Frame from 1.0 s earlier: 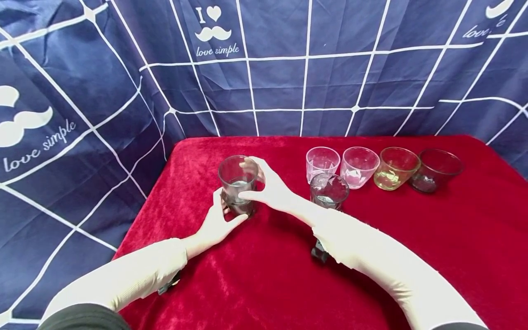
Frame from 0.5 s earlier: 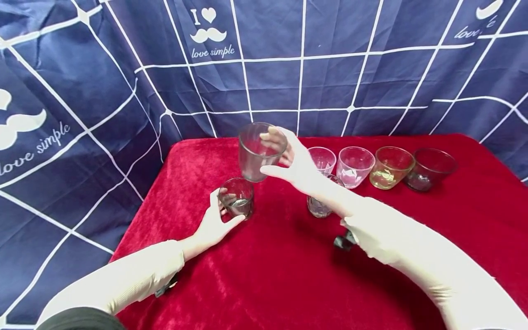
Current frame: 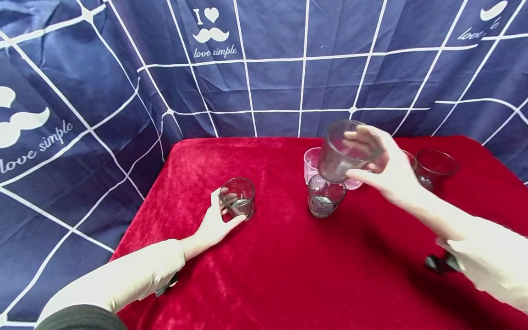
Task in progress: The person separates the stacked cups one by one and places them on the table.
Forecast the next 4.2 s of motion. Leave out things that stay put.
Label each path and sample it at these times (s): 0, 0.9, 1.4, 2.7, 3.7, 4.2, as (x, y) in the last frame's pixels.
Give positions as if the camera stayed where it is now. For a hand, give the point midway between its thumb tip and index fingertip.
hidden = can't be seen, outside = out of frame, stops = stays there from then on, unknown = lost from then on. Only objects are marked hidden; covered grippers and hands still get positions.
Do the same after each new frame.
smoky gray glass cup: (346, 150) (368, 192) stops
smoky gray glass cup: (238, 199) (237, 198) (238, 198) (279, 179) (331, 235) (335, 231)
left hand: (242, 204) (243, 204) (243, 204) (285, 186) (331, 238) (335, 234)
right hand: (360, 151) (382, 190) (376, 193) (424, 177) (452, 164) (449, 164)

